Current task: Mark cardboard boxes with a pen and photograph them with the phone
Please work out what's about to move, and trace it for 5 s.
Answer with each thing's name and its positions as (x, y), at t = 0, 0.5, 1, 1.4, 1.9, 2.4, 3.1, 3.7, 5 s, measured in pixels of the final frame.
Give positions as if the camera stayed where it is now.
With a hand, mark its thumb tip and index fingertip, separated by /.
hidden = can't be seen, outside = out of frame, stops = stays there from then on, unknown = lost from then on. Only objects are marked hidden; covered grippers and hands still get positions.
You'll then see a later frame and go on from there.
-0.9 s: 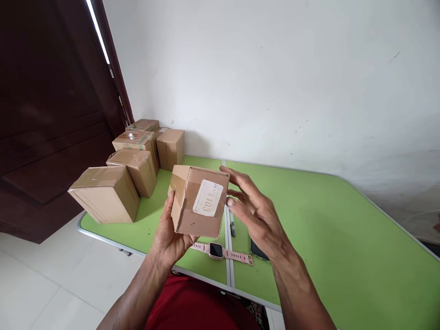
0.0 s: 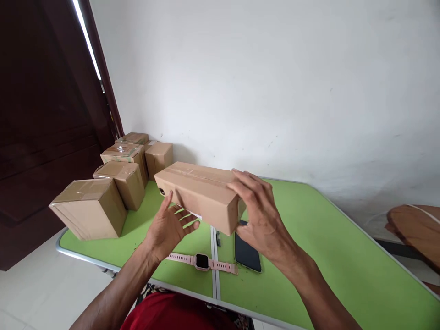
long cardboard box with a round hole: (199, 193) (207, 186) (220, 177) (217, 188) (192, 201) (183, 207) (181, 223) (183, 228) (185, 235)
left hand: (173, 191)/(187, 201) (158, 178)/(166, 169) (170, 185)/(167, 168) (169, 181)/(160, 165) (179, 191)/(137, 153) (183, 198)/(157, 154) (179, 190)/(169, 164) (183, 198)/(166, 166) (190, 204)/(175, 172)
right hand: (227, 211)/(225, 182) (232, 210)/(250, 173) (250, 199)/(256, 171) (251, 205)/(244, 186) (195, 231)/(211, 207) (189, 189)/(190, 169) (181, 189)/(184, 174) (184, 188)/(190, 186) (192, 191)/(186, 177)

